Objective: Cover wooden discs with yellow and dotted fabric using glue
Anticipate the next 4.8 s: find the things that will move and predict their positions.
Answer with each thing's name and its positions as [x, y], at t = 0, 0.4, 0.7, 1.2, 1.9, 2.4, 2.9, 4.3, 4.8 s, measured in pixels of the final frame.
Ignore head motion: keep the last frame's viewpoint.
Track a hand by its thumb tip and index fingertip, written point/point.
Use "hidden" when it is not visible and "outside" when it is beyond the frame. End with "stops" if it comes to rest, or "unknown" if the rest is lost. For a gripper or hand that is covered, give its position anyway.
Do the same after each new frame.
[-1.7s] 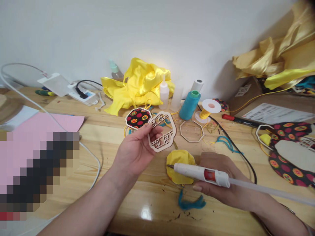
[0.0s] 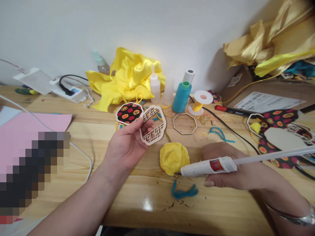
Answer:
white hot glue gun: [211, 167] [217, 165] [220, 164] [262, 148] [245, 132] [245, 133] stops
wooden lattice frame: [153, 125] [152, 125] [153, 125] [165, 143] [182, 156] [180, 159] stops
left hand: [141, 121]/[146, 115] [142, 121]/[146, 114] [141, 121]/[146, 115] [156, 131]/[159, 128] [171, 149]/[177, 150] [172, 150]/[171, 147] [171, 150]/[169, 148] [176, 172]/[181, 134] [178, 175]/[181, 134]
right hand: [203, 184]/[219, 177] [211, 182]/[225, 176] [213, 180]/[227, 176] [285, 147]/[250, 152] [256, 126]/[235, 141] [254, 130]/[232, 139] [252, 132]/[230, 140] [255, 131]/[223, 132] [255, 132]/[225, 134]

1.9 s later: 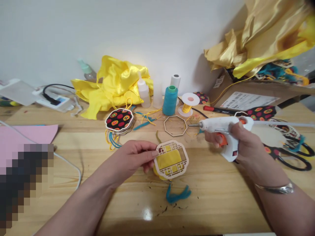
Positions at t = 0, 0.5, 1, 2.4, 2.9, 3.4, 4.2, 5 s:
white hot glue gun: [226, 131] [226, 132] [226, 133] [225, 134] [224, 133] [225, 133] [205, 138] [202, 140]
left hand: [161, 153]/[166, 153] [161, 154]/[161, 151] [161, 153]/[160, 152] [168, 175]/[171, 137] [170, 179]/[171, 137] [166, 174]/[170, 137] [145, 148]/[149, 139] [145, 150]/[150, 138]
right hand: [234, 126]/[219, 140] [232, 129]/[217, 139] [231, 131]/[215, 140] [232, 130]/[208, 132] [232, 131]/[210, 134] [231, 130]/[210, 134] [197, 147]/[188, 145] [195, 148]/[184, 147]

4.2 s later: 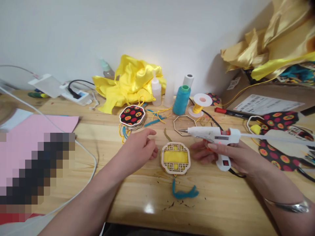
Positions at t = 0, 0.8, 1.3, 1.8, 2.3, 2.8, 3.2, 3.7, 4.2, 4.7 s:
white hot glue gun: [218, 139] [214, 140] [213, 140] [222, 130] [224, 131] [224, 131] [224, 132] [225, 129] [229, 129] [228, 129]
wooden lattice frame: [176, 158] [175, 159] [175, 159] [176, 159] [178, 159] [180, 159] [180, 160] [178, 159] [182, 158] [182, 158]
left hand: [156, 143]/[159, 135] [155, 145]/[159, 135] [156, 146]/[161, 134] [174, 159]/[170, 140] [179, 174]/[184, 141] [179, 173]/[183, 140] [181, 173]/[183, 139] [178, 176]/[184, 141] [192, 180]/[195, 141] [198, 196]/[199, 158]
right hand: [208, 146]/[198, 144] [206, 148]/[194, 146] [206, 148]/[194, 146] [214, 133]/[206, 132] [214, 133]/[208, 134] [216, 135]/[209, 135] [214, 133]/[208, 136] [215, 131]/[207, 134] [219, 131]/[210, 132] [219, 131]/[210, 134]

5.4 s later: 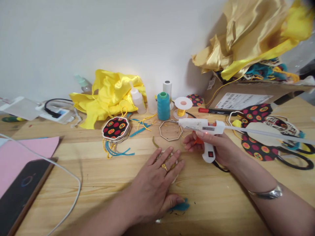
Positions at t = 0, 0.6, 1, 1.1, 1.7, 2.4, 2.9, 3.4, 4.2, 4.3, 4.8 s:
white hot glue gun: [205, 130] [207, 131] [207, 131] [206, 130] [200, 138] [194, 143] [194, 143] [202, 135] [201, 135] [201, 135] [196, 142]
wooden lattice frame: [164, 169] [164, 169] [164, 169] [164, 169] [163, 168] [163, 168] [163, 169] [164, 167] [165, 169] [165, 169] [172, 173]
yellow fabric-covered disc with teal tassel: [164, 168] [164, 168] [164, 168] [164, 168] [163, 167] [163, 168] [163, 168] [164, 167] [165, 169] [165, 169] [172, 172]
left hand: [183, 201]/[186, 163] [181, 205]/[185, 163] [147, 154]/[150, 144] [150, 162]/[153, 148] [161, 179]/[156, 148] [159, 175]/[157, 150] [159, 175]/[156, 151] [161, 183]/[153, 148] [160, 181]/[156, 147] [161, 181]/[155, 147] [166, 186]/[158, 153]
right hand: [197, 134]/[191, 136] [197, 134]/[191, 136] [198, 133]/[192, 136] [198, 133]/[192, 136] [192, 141]/[185, 145] [185, 147]/[180, 150] [187, 146]/[181, 151] [194, 138]/[188, 141] [194, 140]/[187, 144] [192, 140]/[185, 143] [182, 157]/[185, 156]

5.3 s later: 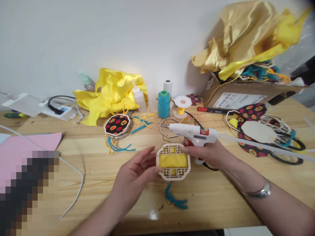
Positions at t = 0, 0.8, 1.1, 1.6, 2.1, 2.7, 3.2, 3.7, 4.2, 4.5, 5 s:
wooden lattice frame: [173, 162] [171, 163] [171, 163] [172, 164] [171, 166] [169, 163] [144, 141] [120, 120] [117, 123] stops
yellow fabric-covered disc with teal tassel: [173, 162] [171, 163] [171, 163] [172, 164] [171, 166] [169, 163] [144, 141] [120, 120] [117, 123] stops
left hand: [162, 168]/[158, 147] [162, 164]/[161, 163] [161, 165]/[161, 161] [160, 166]/[155, 149] [160, 168]/[161, 155] [159, 165]/[159, 152] [130, 146]/[127, 132] [113, 119]/[111, 110] [110, 120]/[111, 116] [107, 119]/[109, 118] [125, 123]/[108, 110]
right hand: [181, 149]/[185, 147] [179, 153]/[183, 151] [179, 152]/[184, 150] [180, 152]/[184, 151] [179, 154]/[183, 153] [178, 150]/[181, 151] [183, 140]/[185, 143] stops

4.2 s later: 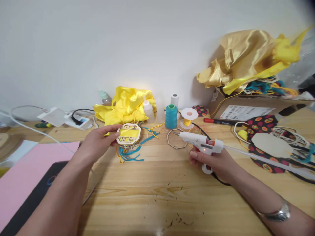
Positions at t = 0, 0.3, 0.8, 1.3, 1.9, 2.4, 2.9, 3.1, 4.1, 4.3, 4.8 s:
white hot glue gun: [204, 144] [205, 145] [204, 145] [204, 145] [205, 144] [220, 135] [254, 130] [258, 139] [241, 147] stops
wooden lattice frame: [129, 134] [129, 134] [130, 133] [128, 133] [128, 133] [122, 133] stops
yellow fabric-covered disc with teal tassel: [129, 134] [129, 134] [130, 133] [128, 133] [128, 133] [122, 133] stops
plain wooden disc with teal tassel: [271, 146] [271, 146] [271, 146] [271, 146] [271, 146] [271, 146] [271, 146] [271, 146] [271, 146] [273, 143] [269, 137]
left hand: [124, 131]/[124, 127] [122, 130]/[122, 129] [137, 134]/[121, 122] [141, 136]/[123, 124] [137, 141]/[118, 123] [145, 144]/[123, 117] [168, 162]/[173, 162] [166, 162]/[171, 165] [169, 166]/[174, 170] [170, 166]/[170, 177] [169, 166]/[171, 175]
right hand: [190, 152]/[193, 156] [190, 152]/[193, 157] [190, 152]/[194, 157] [190, 152]/[193, 156] [191, 151]/[194, 156] [208, 135]/[203, 137] [251, 124]/[239, 126] [247, 140]/[243, 140] [268, 166]/[266, 179] [273, 145]/[290, 160] [261, 141]/[278, 131]

